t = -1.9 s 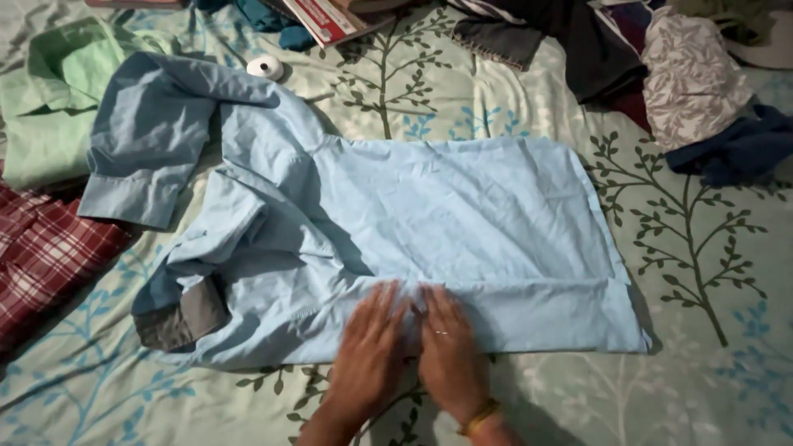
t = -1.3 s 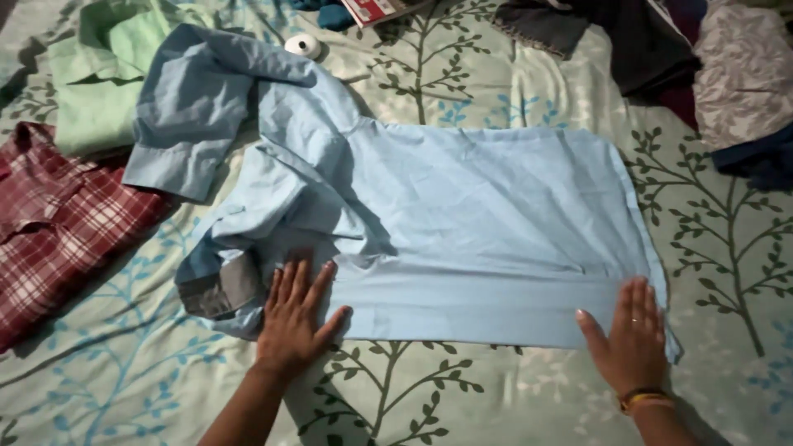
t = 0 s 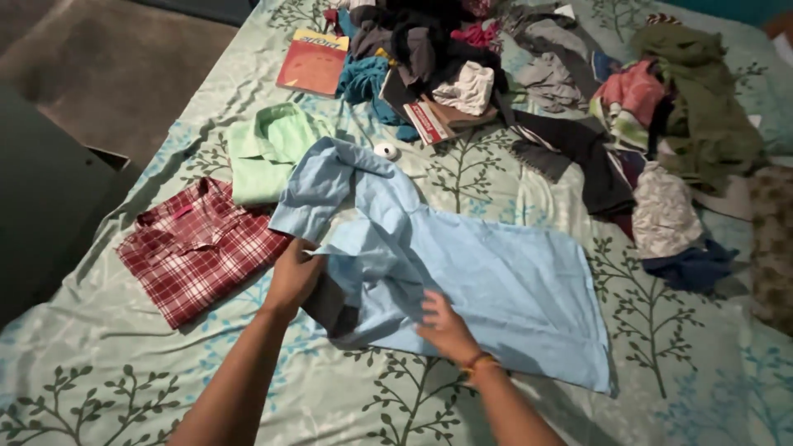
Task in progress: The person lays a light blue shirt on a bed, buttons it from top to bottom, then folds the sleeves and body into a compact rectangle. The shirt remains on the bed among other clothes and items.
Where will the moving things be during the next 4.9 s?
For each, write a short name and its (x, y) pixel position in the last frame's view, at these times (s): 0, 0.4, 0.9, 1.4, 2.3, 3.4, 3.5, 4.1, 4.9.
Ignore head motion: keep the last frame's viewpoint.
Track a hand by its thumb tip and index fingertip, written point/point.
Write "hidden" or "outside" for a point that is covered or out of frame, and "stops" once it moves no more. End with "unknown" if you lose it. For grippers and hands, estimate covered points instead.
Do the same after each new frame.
light blue shirt: (434, 279) (451, 283) (460, 286) (459, 286) (462, 313) (464, 284) (468, 279) (475, 288) (474, 276)
left hand: (318, 253)/(310, 244) (348, 263)/(352, 263) (352, 252)/(357, 254) (354, 259)/(346, 253) (397, 273)/(387, 234) (366, 327)/(360, 312) (364, 327)/(356, 312) (416, 346)/(425, 307) (474, 283)/(475, 281)
right hand: (416, 331)/(426, 295) (381, 326)/(423, 278) (377, 307)/(412, 289) (407, 291)/(414, 284) (480, 252)/(486, 218) (744, 368)/(722, 362) (732, 358)/(715, 367) (667, 403)/(662, 391) (683, 386)/(679, 372)

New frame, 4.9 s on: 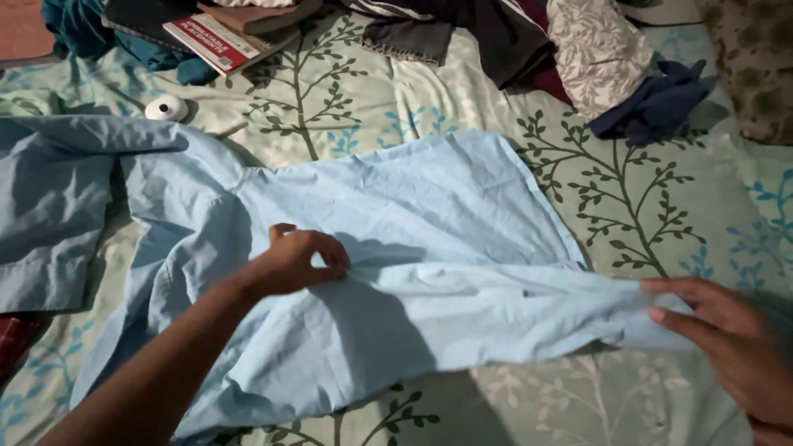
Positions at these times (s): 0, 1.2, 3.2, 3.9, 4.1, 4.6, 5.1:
light blue shirt: (335, 273) (306, 281) (351, 290) (346, 265) (352, 264) (343, 257) (329, 255)
left hand: (340, 282)/(343, 275) outside/(179, 428) (272, 424)/(277, 399) (360, 257)/(330, 209) (367, 257)/(341, 202) (422, 260)/(415, 210) (411, 244)/(394, 189)
right hand: (654, 315)/(643, 293) (297, 340)/(285, 325) (581, 325)/(564, 298) (502, 179)/(512, 154) (522, 174)/(534, 181) (506, 159)/(512, 159) (500, 141)/(517, 134)

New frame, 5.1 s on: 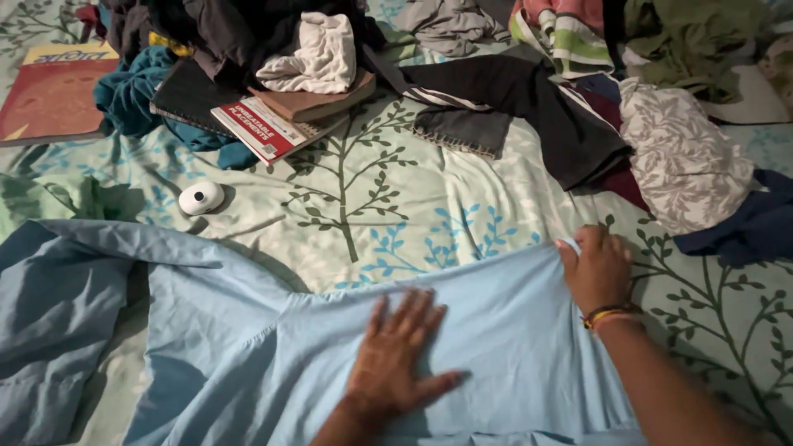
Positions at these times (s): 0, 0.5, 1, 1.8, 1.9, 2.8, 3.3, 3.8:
light blue shirt: (359, 378) (376, 369) (369, 400) (312, 437) (310, 442) (326, 428) (343, 410) (366, 380)
left hand: (463, 384)/(441, 306) (343, 335)/(328, 286) (135, 360)/(119, 368) outside/(130, 444) outside outside (325, 415)/(309, 359) (257, 347)/(217, 304)
right hand: (558, 244)/(578, 238) (466, 303)/(461, 270) (539, 271)/(558, 242) (156, 432)/(100, 408) (155, 409)/(140, 402) (146, 424)/(98, 388) (391, 367)/(386, 322) (537, 269)/(553, 235)

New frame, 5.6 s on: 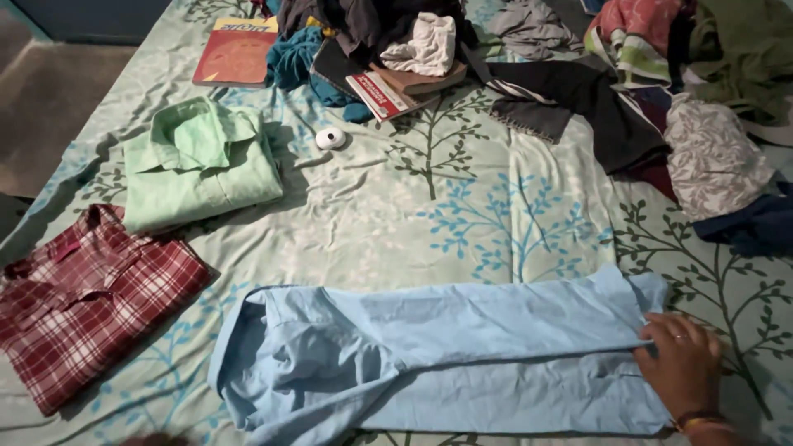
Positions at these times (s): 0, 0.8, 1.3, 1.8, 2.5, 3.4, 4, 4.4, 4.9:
light blue shirt: (446, 359) (443, 343) (441, 333) (436, 347) (433, 339) (429, 345) (440, 349) (433, 361) (429, 366)
right hand: (640, 347)/(647, 335) (642, 283)/(645, 289) (631, 267)/(642, 251) (603, 297)/(610, 285) (641, 279)/(650, 274) (568, 284)/(592, 256) (563, 281)/(593, 248) (427, 341)/(421, 316) outside/(279, 413)

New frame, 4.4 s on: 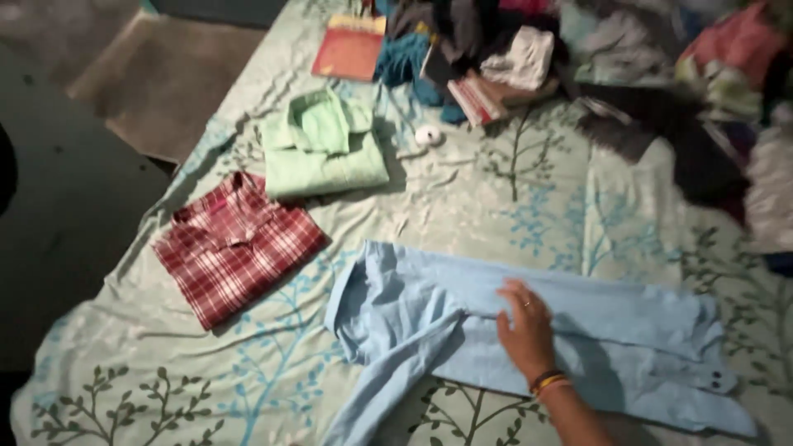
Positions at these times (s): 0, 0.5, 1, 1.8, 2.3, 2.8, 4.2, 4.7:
light blue shirt: (508, 328) (504, 332) (512, 349) (516, 334) (517, 337) (511, 342) (506, 354) (501, 321)
left hand: (295, 425)/(306, 415) (378, 384)/(400, 367) (479, 326)/(482, 271) (454, 288)/(449, 280) (457, 319)/(466, 294) (439, 288)/(454, 271) (488, 332)/(487, 331) (427, 286)/(432, 291)
right hand: (503, 312)/(502, 290) (411, 394)/(413, 332) (510, 328)/(524, 309) (494, 318)/(484, 297) (532, 313)/(527, 305) (535, 290)/(522, 270) (508, 351)/(534, 326) (643, 268)/(627, 264)

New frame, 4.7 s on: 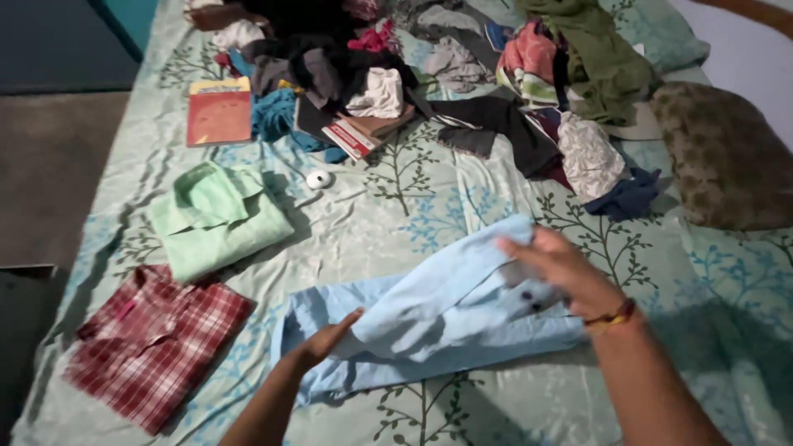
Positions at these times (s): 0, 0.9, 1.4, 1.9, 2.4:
light blue shirt: (428, 325) (422, 312) (428, 301) (431, 310) (430, 314)
left hand: (354, 319)/(361, 321) (325, 296)/(323, 297) (411, 290)/(403, 266) (364, 292)/(329, 267) (366, 295)/(330, 270)
right hand: (500, 253)/(491, 252) (555, 281)/(555, 273) (406, 296)/(404, 273) (462, 286)/(487, 254) (491, 279)/(517, 252)

